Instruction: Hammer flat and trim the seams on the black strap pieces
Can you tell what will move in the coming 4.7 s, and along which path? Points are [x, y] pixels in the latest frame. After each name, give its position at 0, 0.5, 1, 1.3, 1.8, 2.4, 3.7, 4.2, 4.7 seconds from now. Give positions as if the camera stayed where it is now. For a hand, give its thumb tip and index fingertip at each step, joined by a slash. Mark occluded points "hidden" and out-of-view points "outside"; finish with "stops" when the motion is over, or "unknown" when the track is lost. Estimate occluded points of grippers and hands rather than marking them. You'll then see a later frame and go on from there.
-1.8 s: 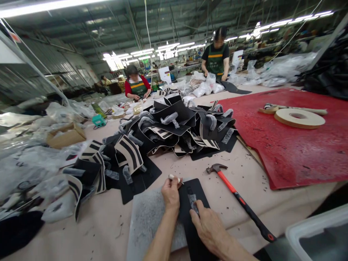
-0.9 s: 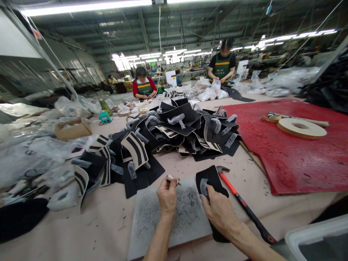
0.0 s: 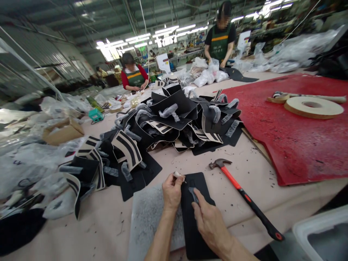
claw hammer with red and black handle: [244, 194] [244, 194] [244, 194] [244, 194] [241, 200] [249, 176] [245, 191] stops
small metal punch tool: [179, 176] [183, 177] [186, 179] [189, 182] [190, 183] [191, 183] [172, 188] [169, 190] [165, 189]
black panel with wrapped strap: [199, 214] [200, 214] [202, 216] [205, 221] [206, 222] [204, 221] [199, 224] hidden hidden
left hand: [182, 177]/[182, 177] [187, 178]/[187, 177] [189, 181]/[190, 180] [191, 184]/[193, 182] [192, 186]/[195, 186] [192, 187]/[195, 188] [176, 188]/[177, 190] [173, 191]/[175, 194] [174, 187]/[176, 188]
right hand: [195, 206]/[193, 191] [196, 209]/[192, 203] [197, 209]/[194, 205] [213, 199]/[210, 190] [236, 194]/[236, 203] [237, 194]/[239, 200] [200, 201]/[198, 196] unknown

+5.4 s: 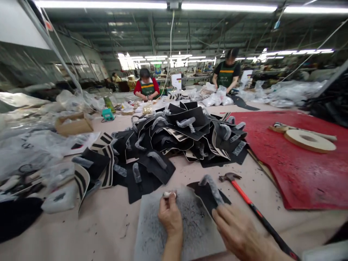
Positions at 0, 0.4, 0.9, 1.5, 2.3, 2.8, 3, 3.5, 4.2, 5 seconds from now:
claw hammer with red and black handle: [251, 206] [251, 206] [251, 206] [251, 206] [251, 206] [253, 213] [248, 196] [248, 197] [250, 207] [250, 207]
small metal punch tool: [169, 195] [185, 191] [188, 189] [193, 191] [199, 200] [198, 198] [199, 198] [198, 198] [197, 198] [182, 192]
black panel with wrapped strap and striped back: [213, 199] [206, 220] [205, 231] [209, 234] [214, 241] [212, 241] [212, 241] [212, 239] [209, 237] [217, 254]
left hand: [172, 194]/[173, 194] [189, 192]/[188, 192] [192, 189]/[191, 189] [197, 192]/[196, 192] [201, 201]/[202, 197] [200, 201]/[203, 200] [200, 202]/[203, 202] [200, 202]/[202, 204] [200, 201]/[202, 202] [187, 192]/[187, 193]
right hand: [220, 221]/[210, 218] [208, 252]/[206, 233] [204, 223]/[202, 208] [201, 224]/[200, 218] [220, 218]/[215, 206] [251, 213]/[253, 216] [253, 210]/[254, 219] [257, 215]/[257, 222] [207, 229]/[200, 210] [229, 249]/[212, 242]

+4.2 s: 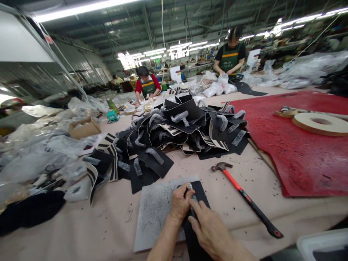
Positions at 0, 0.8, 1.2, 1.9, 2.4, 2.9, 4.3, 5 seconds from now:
claw hammer with red and black handle: [244, 195] [244, 195] [244, 195] [244, 195] [244, 195] [244, 195] [234, 184] [230, 180]
small metal punch tool: [189, 187] [176, 183] [158, 178] [185, 176] [189, 177] [193, 180] [193, 181] [179, 178]
black panel with wrapped strap and striped back: [200, 221] [205, 235] [208, 206] [204, 214] [205, 214] [207, 217] [205, 214] [206, 200]
left hand: [192, 189]/[194, 191] [179, 182]/[181, 183] [161, 177]/[162, 177] [189, 176]/[189, 177] [193, 178]/[192, 179] [195, 183]/[196, 179] [195, 184]/[197, 186] [182, 176]/[184, 180]
right hand: [195, 214]/[191, 198] [214, 230]/[200, 224] [209, 195]/[212, 192] [198, 204]/[198, 198] [198, 203]/[198, 200] [222, 193]/[222, 187] [239, 191]/[242, 198] [213, 194]/[209, 201]

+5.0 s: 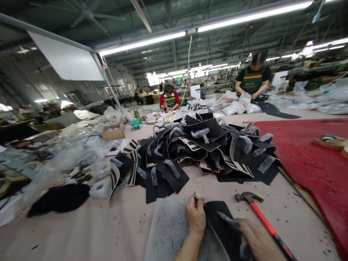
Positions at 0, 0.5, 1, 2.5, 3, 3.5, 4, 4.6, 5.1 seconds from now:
claw hammer with red and black handle: [264, 221] [264, 221] [264, 221] [264, 221] [264, 221] [279, 243] [293, 189] [261, 219] [279, 241]
small metal punch tool: [196, 196] [199, 197] hidden [211, 201] [215, 203] [218, 207] [218, 205] [218, 207] [200, 193]
black panel with wrapped strap: [173, 174] [173, 174] [172, 174] [222, 253] [227, 256] [230, 258] [230, 256] [230, 256] [222, 256]

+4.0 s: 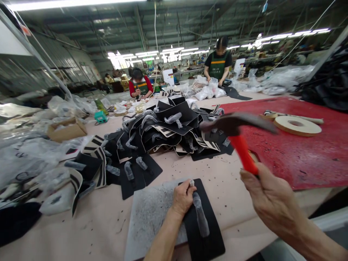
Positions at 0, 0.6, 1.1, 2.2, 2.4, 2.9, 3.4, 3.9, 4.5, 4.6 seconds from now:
claw hammer with red and black handle: [245, 156] [225, 185] [236, 197] [236, 197] [236, 197] [236, 197] [236, 197] [235, 199] [237, 176] [218, 184]
small metal punch tool: [192, 183] [193, 185] [176, 177] [185, 174] [180, 178] [185, 180] [187, 182] [190, 185] stops
black panel with wrapped strap: [204, 220] [204, 220] [198, 223] [198, 216] [196, 217] [197, 219] [200, 221] stops
left hand: [193, 188]/[196, 190] [194, 188]/[196, 190] [178, 174]/[179, 178] [189, 175]/[188, 177] [185, 179]/[185, 180] [188, 181]/[188, 182] [190, 185]/[191, 185] [192, 188]/[194, 189] stops
right hand: [237, 182]/[239, 188] [229, 191]/[227, 189] [211, 209]/[200, 203] [197, 205]/[195, 197] [195, 210]/[192, 202] [195, 213]/[193, 205] [199, 208]/[196, 200] [231, 196]/[233, 204] [231, 191]/[234, 199] [228, 194]/[232, 203]

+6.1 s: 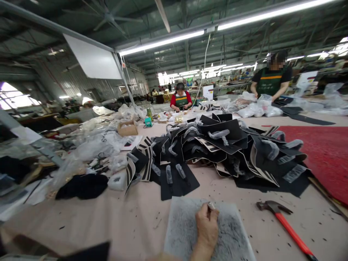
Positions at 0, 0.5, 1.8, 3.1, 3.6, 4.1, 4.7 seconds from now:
claw hammer with red and black handle: [288, 228] [288, 228] [288, 228] outside [303, 245] [300, 239] outside
small metal punch tool: [211, 206] hidden [228, 204] [237, 211] [237, 215] [236, 211] [227, 203]
black panel with wrapped strap: [184, 178] [181, 180] outside outside outside stops
right hand: [173, 217]/[169, 211] [176, 172]/[179, 166] [246, 242]/[241, 239] outside [309, 257]/outside outside outside/[244, 260]

